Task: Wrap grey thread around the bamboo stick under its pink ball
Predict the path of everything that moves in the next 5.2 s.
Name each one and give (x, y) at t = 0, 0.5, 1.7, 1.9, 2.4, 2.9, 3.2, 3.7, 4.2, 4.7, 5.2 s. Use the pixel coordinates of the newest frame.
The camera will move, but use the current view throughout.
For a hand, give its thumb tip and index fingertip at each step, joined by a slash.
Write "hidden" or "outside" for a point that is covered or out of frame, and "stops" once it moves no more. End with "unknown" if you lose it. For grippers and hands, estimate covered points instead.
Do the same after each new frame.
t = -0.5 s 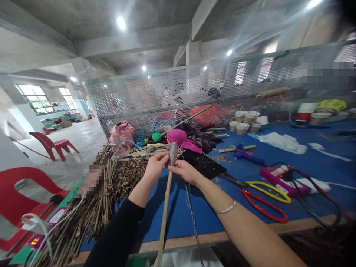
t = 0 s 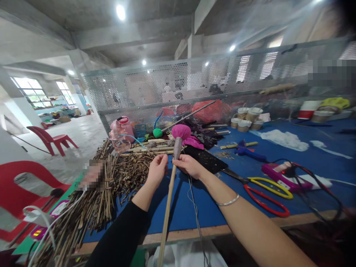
left hand: (169, 155)/(169, 158) (158, 152)/(160, 159) (176, 164)/(178, 168) (175, 162)/(173, 166) (169, 158)/(169, 159) (163, 157)/(164, 168) (178, 167)/(174, 174) (179, 167)/(175, 170) (179, 168)/(175, 171) (178, 167)/(175, 169) (179, 169)/(179, 171)
right hand: (172, 162)/(175, 165) (169, 165)/(173, 167) (173, 159)/(175, 163) (171, 159)/(176, 162) (166, 167)/(166, 166) unknown

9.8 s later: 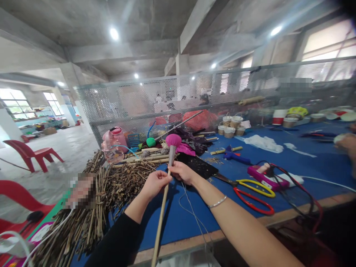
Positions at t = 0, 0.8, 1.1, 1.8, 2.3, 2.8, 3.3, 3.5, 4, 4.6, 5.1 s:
bamboo stick with pink ball: (165, 194) (167, 192) (167, 196) (164, 202) (163, 201) (167, 197) stops

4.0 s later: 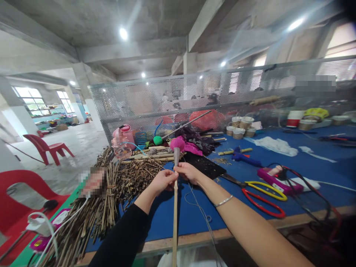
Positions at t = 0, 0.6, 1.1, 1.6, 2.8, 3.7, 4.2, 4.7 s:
left hand: (180, 174)/(176, 179) (179, 174)/(179, 178) (181, 175)/(180, 177) (182, 177)/(178, 178) (181, 174)/(180, 178) (179, 169)/(180, 172) (180, 174)/(180, 176) (178, 168)/(180, 172)

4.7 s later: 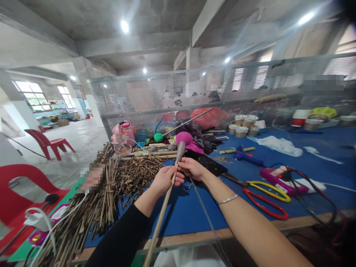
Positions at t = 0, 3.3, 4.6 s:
bamboo stick with pink ball: (169, 191) (156, 188) (155, 193)
grey thread: (201, 204) (193, 206) (198, 212)
left hand: (178, 166)/(180, 170) (160, 158)/(163, 164) (161, 160)/(163, 166)
right hand: (177, 163)/(177, 165) (178, 141)/(182, 144) (236, 226)/(233, 228)

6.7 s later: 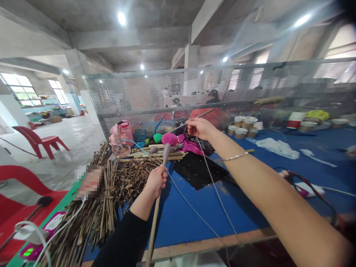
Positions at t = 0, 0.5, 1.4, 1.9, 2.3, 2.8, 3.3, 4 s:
bamboo stick with pink ball: (159, 194) (159, 202) (161, 201) (161, 200) (162, 201) (169, 195) (166, 197) (169, 198)
grey thread: (197, 214) (202, 219) (193, 220) (189, 221) (189, 223) (195, 216) (194, 216) (203, 214)
left hand: (164, 163)/(166, 170) (167, 164)/(169, 171) (169, 166)/(171, 172) (169, 166)/(171, 172) (172, 167)/(174, 174) (179, 163)/(180, 172) (172, 163)/(173, 170) (172, 163)/(175, 170)
right hand: (186, 123)/(187, 125) outside/(268, 235) unknown

